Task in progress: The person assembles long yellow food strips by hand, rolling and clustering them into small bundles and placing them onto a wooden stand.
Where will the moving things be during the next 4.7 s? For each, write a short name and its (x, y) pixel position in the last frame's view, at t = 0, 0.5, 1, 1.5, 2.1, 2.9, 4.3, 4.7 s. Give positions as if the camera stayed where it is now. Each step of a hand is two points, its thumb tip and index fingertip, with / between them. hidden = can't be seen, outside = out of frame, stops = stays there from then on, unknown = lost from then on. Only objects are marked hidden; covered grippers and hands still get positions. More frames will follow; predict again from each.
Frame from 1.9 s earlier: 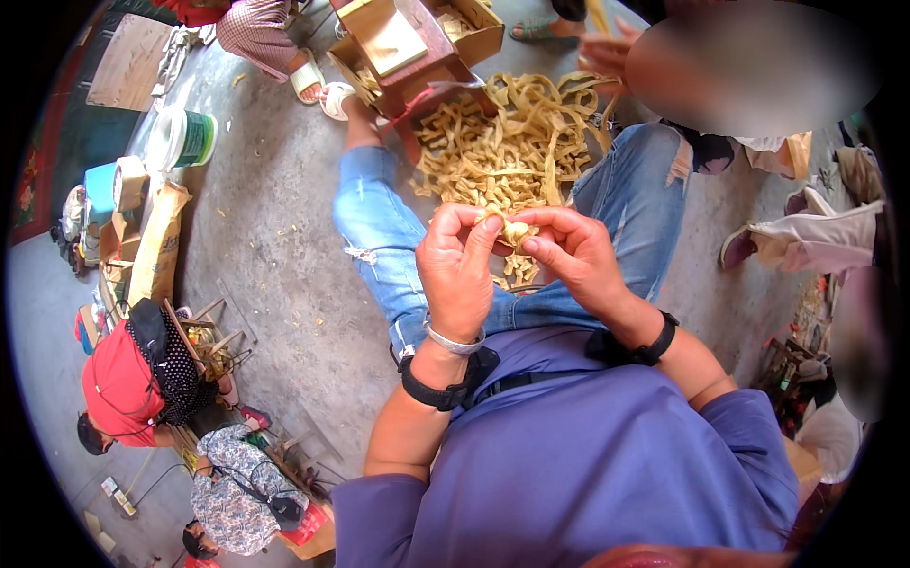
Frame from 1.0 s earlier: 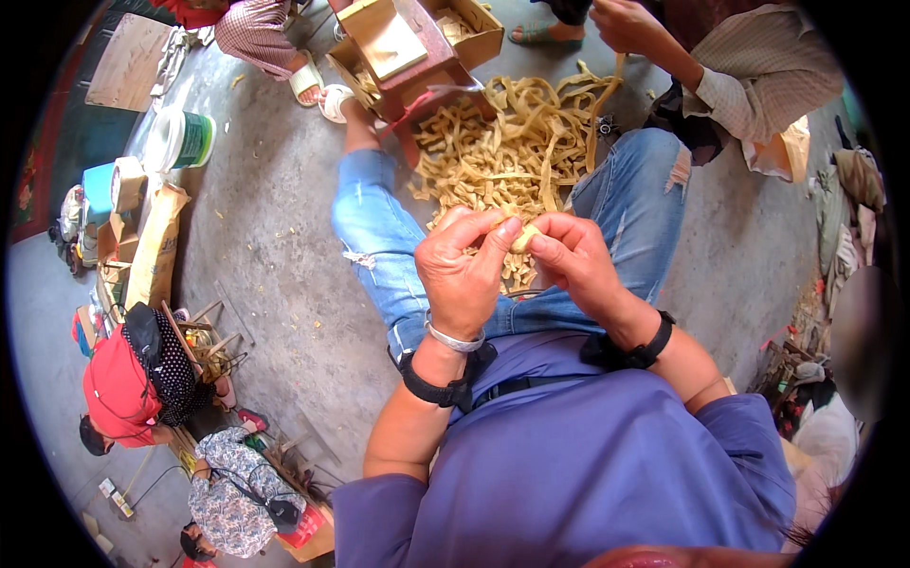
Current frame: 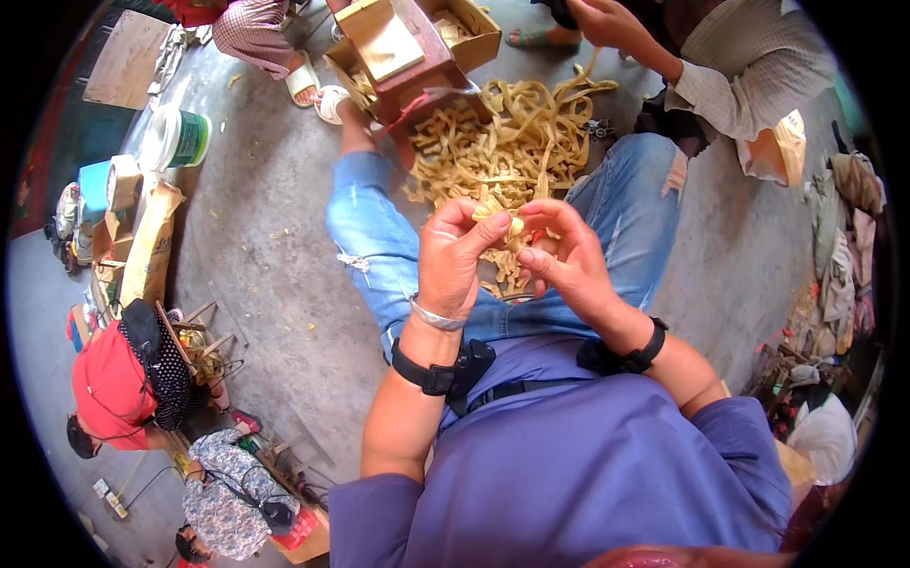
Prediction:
yellow food strip: (500, 220) (504, 232) (512, 218) (543, 239) (513, 218) (515, 230) (549, 241) (528, 255)
left hand: (499, 213)/(492, 217) (499, 209)/(488, 227) (515, 229)/(511, 221) (540, 257)/(542, 248) (519, 232)/(513, 220) (496, 223)/(498, 224) (528, 245)/(522, 240) (516, 255)/(509, 253)
right hand: (526, 240)/(524, 236) (517, 262)/(528, 240) (529, 255)/(533, 255) (543, 224)/(538, 225) (534, 266)/(532, 277) (534, 244)/(530, 260) (553, 248)/(543, 232) (547, 249)/(534, 240)

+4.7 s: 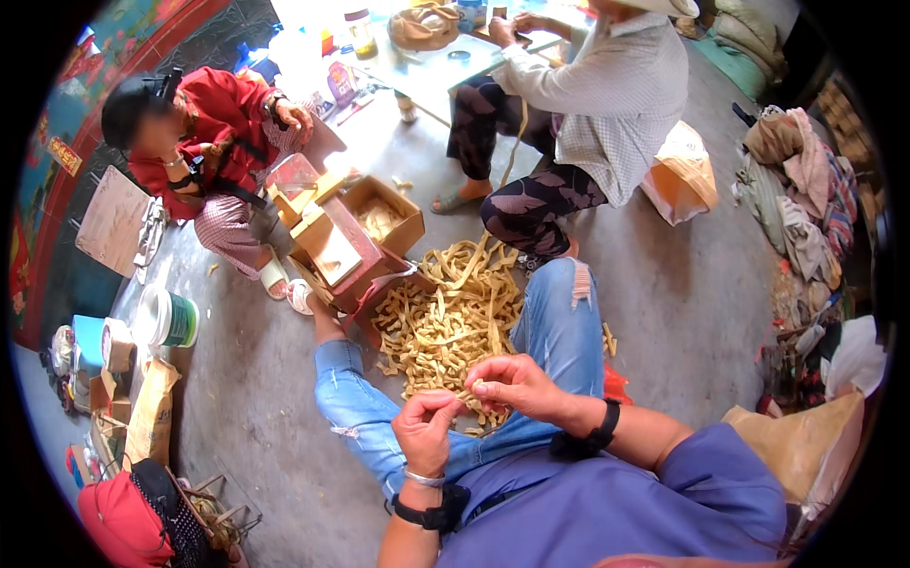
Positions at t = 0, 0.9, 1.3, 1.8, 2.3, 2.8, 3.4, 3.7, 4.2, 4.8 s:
yellow food strip: (466, 396) (452, 374) (432, 359) (398, 324) (327, 255) (332, 264) (347, 261) (336, 247) (351, 282) (415, 409)
left hand: (459, 399)/(453, 399) (438, 381)/(438, 365) (407, 373)/(406, 360) (386, 330)/(385, 326) (307, 270)/(311, 263) (313, 274)/(321, 268) (347, 271)/(344, 268) (331, 257)/(331, 257) (353, 280)/(348, 279) (402, 388)/(424, 366)
right hand: (477, 388)/(467, 384) (475, 363)/(472, 359) (462, 340)/(459, 338) (409, 316)/(408, 313) (346, 238)/(346, 237) (354, 239)/(354, 237) (358, 248)/(353, 244) (347, 236)/(345, 232) (363, 230)/(362, 223) (451, 465)/(438, 462)

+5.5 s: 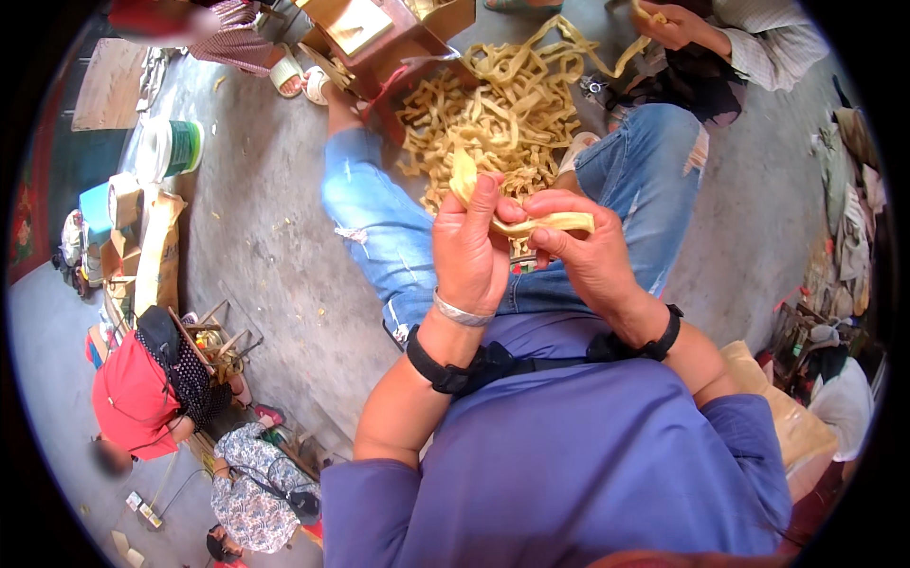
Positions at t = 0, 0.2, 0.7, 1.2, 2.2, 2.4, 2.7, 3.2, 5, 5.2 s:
yellow food strip: (509, 227) (510, 231) (474, 234) (448, 226) (497, 243) (506, 226) (500, 218) (495, 218) (503, 201) (510, 204)
left hand: (483, 177)/(494, 177) (512, 206)/(515, 206) (481, 224)/(469, 227) (453, 233)/(444, 218) (480, 242)/(473, 233) (481, 234)/(471, 233) (480, 219)/(473, 210) (488, 227)/(476, 232) (491, 179)/(482, 199) (499, 171)/(496, 207)
right hand: (531, 245)/(524, 201) (542, 231)/(537, 202) (531, 251)/(524, 253) (495, 261)/(487, 249) (508, 244)/(500, 227) (526, 245)/(517, 237) (522, 216)/(504, 210) (514, 228)/(499, 209) (521, 213)/(507, 210) (528, 198)/(514, 225)

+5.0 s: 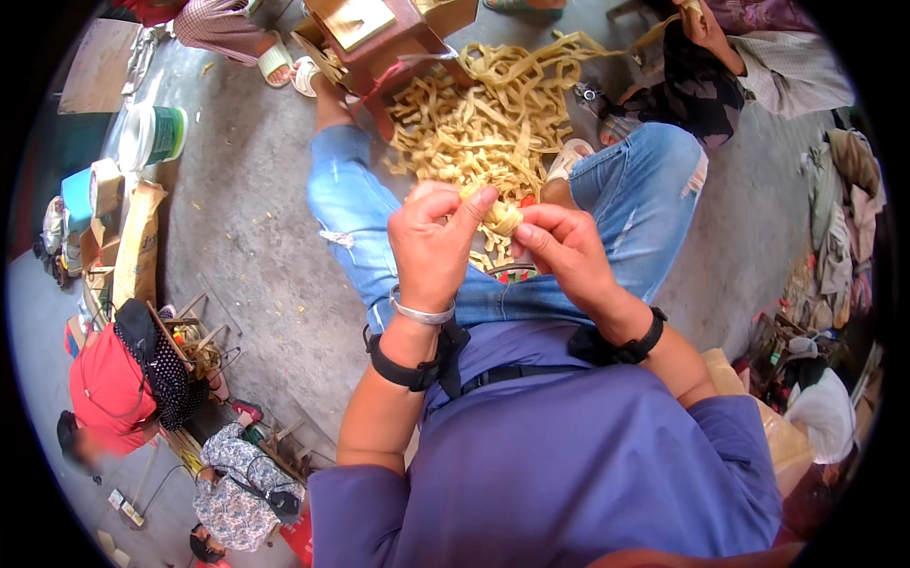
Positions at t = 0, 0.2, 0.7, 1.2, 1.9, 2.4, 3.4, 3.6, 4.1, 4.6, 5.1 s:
yellow food strip: (500, 216) (508, 220) (509, 217) (519, 232) (508, 206) (494, 215) (486, 203) (488, 199) (512, 219) (492, 203) (502, 207)
left hand: (490, 194)/(479, 213) (499, 187)/(493, 222) (504, 199)/(507, 213) (533, 214)/(517, 210) (506, 188)/(507, 204) (483, 170)/(495, 191) (464, 172)/(473, 177) (470, 172)/(465, 161) (496, 241)/(496, 217) (479, 213)/(480, 191) (484, 226)/(474, 182)
right hand: (518, 230)/(503, 224) (527, 215)/(510, 240) (523, 220)/(506, 242) (537, 200)/(530, 202) (521, 214)/(502, 230) (517, 231)/(508, 253) (506, 222)/(495, 231) (516, 221)/(501, 237) (527, 219)/(527, 222) (512, 216)/(506, 198) (521, 211)/(517, 215)

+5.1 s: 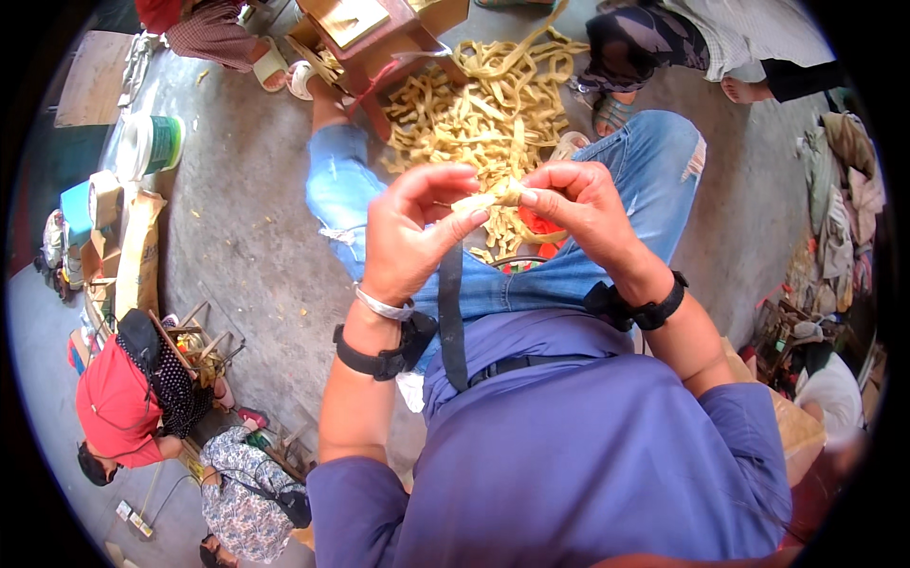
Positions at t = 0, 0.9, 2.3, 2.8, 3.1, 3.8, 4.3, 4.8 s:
yellow food strip: (502, 195) (498, 185) (456, 141) (370, 52) (344, 10) (353, 44) (451, 106) (522, 216)
left hand: (485, 214)/(473, 171) (472, 179)/(487, 162) (446, 154)/(443, 146) (349, 65)/(348, 60) (310, 23)/(320, 16) (332, 47)/(342, 41) (460, 131)/(487, 130) (474, 192)/(486, 178)
right hand: (522, 197)/(517, 203) (525, 165)/(525, 191) (469, 141)/(473, 145) (386, 38)/(394, 42) outside outside (505, 218)/(455, 209) (566, 236)/(572, 198)

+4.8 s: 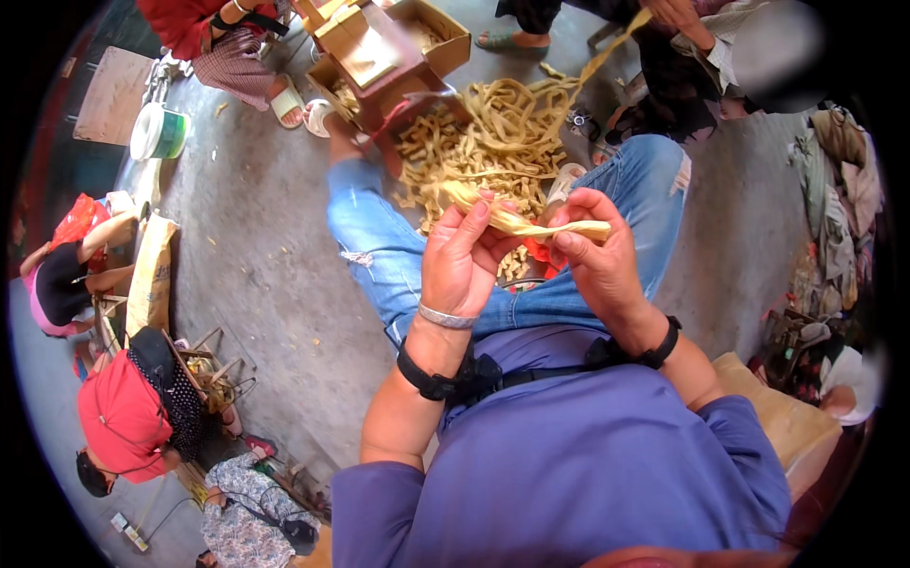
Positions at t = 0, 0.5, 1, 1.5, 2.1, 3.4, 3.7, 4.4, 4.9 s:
left hand: (479, 207)/(488, 194) (474, 203)/(484, 190) (495, 237)/(495, 226) (496, 241)/(498, 230) (518, 244)/(504, 235) (517, 236)/(506, 230) (521, 231)/(501, 210) (524, 229)/(514, 232) (501, 214)/(481, 215)
right hand: (559, 240)/(563, 208) (553, 237)/(555, 191) (532, 219)/(525, 199) (518, 249)/(516, 225) (545, 238)/(528, 236) (538, 226)/(526, 214) (539, 222)/(534, 216) (539, 239)/(522, 201) (537, 228)/(529, 217)

